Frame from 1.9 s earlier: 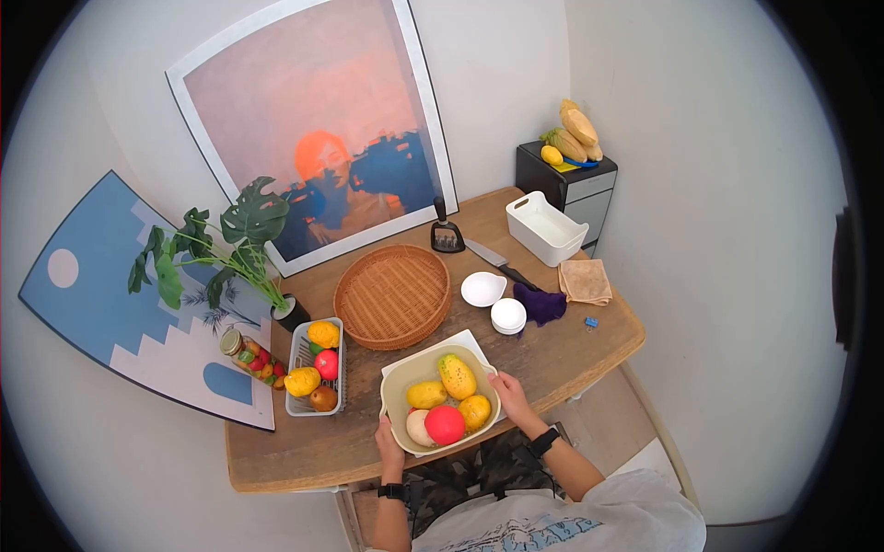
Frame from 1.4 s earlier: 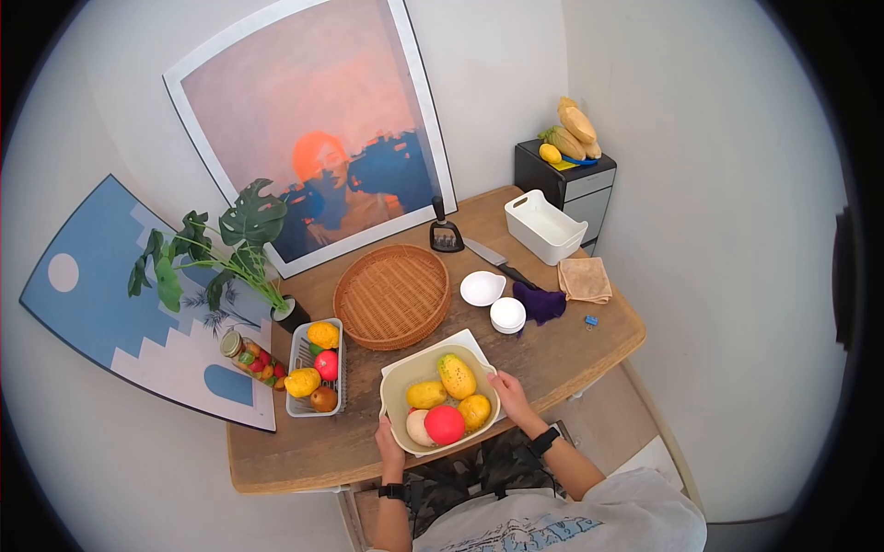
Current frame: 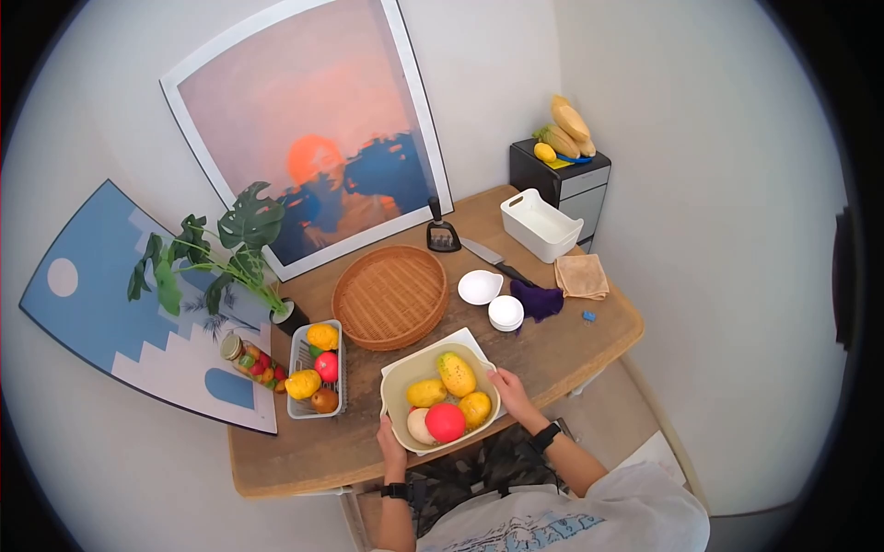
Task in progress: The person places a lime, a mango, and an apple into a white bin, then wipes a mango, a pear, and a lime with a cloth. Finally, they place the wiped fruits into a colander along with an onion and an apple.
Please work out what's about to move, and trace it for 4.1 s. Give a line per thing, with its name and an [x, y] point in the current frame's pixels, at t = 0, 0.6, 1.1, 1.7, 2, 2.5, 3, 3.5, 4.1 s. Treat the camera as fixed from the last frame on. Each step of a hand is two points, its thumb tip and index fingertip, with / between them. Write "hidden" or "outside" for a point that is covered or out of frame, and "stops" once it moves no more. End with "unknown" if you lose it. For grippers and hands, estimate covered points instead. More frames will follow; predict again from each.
beige plastic colander: [439, 397] [440, 397] [420, 378] [421, 367] [434, 400] [436, 401] [435, 393] stops
red apple: [445, 422] [445, 422] [428, 411] [421, 382] [433, 403] [437, 412] [434, 426] [437, 423] [438, 419]
pale onion: [420, 425] [419, 425] [398, 411] [391, 393] [410, 421] [413, 421] [411, 410] [415, 406] [416, 403]
large yellow-green mango: [457, 374] [456, 374] [441, 349] [438, 320] [456, 375] [449, 380] [452, 376] stops
small yellow mango: [427, 393] [426, 394] [404, 371] [395, 343] [418, 388] [415, 387] [419, 379] stops
orange-yellow mango: [474, 408] [474, 410] [462, 393] [461, 371] [470, 416] [472, 415] [471, 408] [471, 404] [471, 401]
left hand: [380, 414]/[399, 410] [380, 415]/[399, 410] [353, 395]/[365, 407] [346, 391]/[360, 407] [363, 407]/[375, 420] [369, 409]/[380, 422] [370, 405]/[381, 418] [382, 405]/[392, 419] [384, 408]/[400, 408]
right hand: [488, 371]/[490, 385] [488, 373]/[487, 384] [479, 351]/[474, 357] [488, 341]/[485, 350] [486, 368]/[484, 375] [487, 369]/[491, 377] [486, 368]/[493, 378] [486, 368]/[487, 374] [489, 365]/[493, 379]

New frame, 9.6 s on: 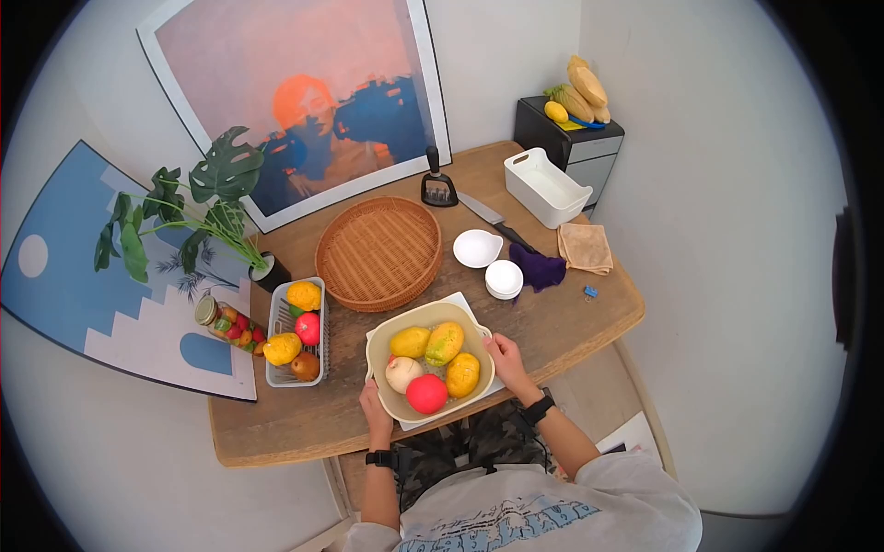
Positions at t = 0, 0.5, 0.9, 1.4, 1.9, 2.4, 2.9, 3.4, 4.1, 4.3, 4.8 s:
beige plastic colander: [430, 362] [430, 362] [430, 362] [430, 362] [430, 362] [430, 362] [430, 362] [430, 364] [440, 379] [438, 366] [431, 373]
red apple: [427, 395] [427, 395] [427, 395] [427, 395] [427, 395] [427, 395] [427, 395] [426, 395] [429, 415] [423, 411] [416, 419]
large yellow-green mango: [443, 344] [443, 344] [443, 344] [443, 344] [443, 344] [443, 344] [443, 344] [444, 346] [459, 362] [461, 345] [457, 354]
small yellow mango: [409, 342] [409, 342] [409, 342] [409, 342] [409, 342] [409, 342] [409, 342] [410, 345] [422, 355] [414, 331] [410, 336]
orange-yellow mango: [463, 374] [463, 374] [463, 374] [463, 374] [463, 374] [463, 374] [463, 374] [463, 378] [475, 399] [478, 390] [473, 398]
left hand: [369, 379]/[384, 388] [368, 380]/[384, 389] [367, 381]/[384, 387] [368, 379]/[385, 380] [365, 378]/[387, 378] [365, 379]/[386, 380] [366, 377]/[386, 384] [369, 379]/[380, 395] [363, 383]/[376, 395] [350, 380]/[366, 393] [343, 393]/[360, 409]
right hand: [485, 337]/[486, 352] [484, 337]/[487, 352] [484, 338]/[487, 353] [482, 338]/[489, 353] [482, 338]/[490, 354] [482, 339]/[488, 353] [483, 337]/[486, 352] [483, 342]/[484, 352] [502, 351]/[494, 356] [514, 347]/[507, 355] [507, 352]/[499, 356]

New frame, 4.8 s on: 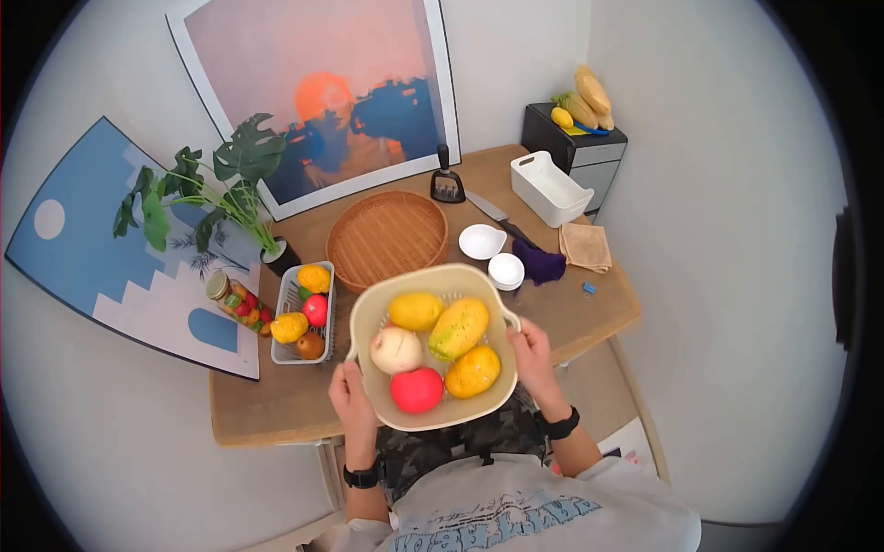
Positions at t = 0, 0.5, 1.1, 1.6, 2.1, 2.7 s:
large yellow-green mango: [459, 328] [462, 337] [456, 332] [458, 340] [463, 356] [459, 375]
small yellow mango: [416, 310] [425, 322] [418, 313] [427, 324] [440, 335] [443, 326]
orange-yellow mango: [472, 373] [472, 379] [465, 371] [465, 377] [466, 383] [466, 354]
left hand: [348, 363]/[363, 380] [357, 362]/[372, 378] [346, 363]/[359, 382] [356, 364]/[366, 383] [358, 362]/[367, 382] [369, 351]/[376, 370]

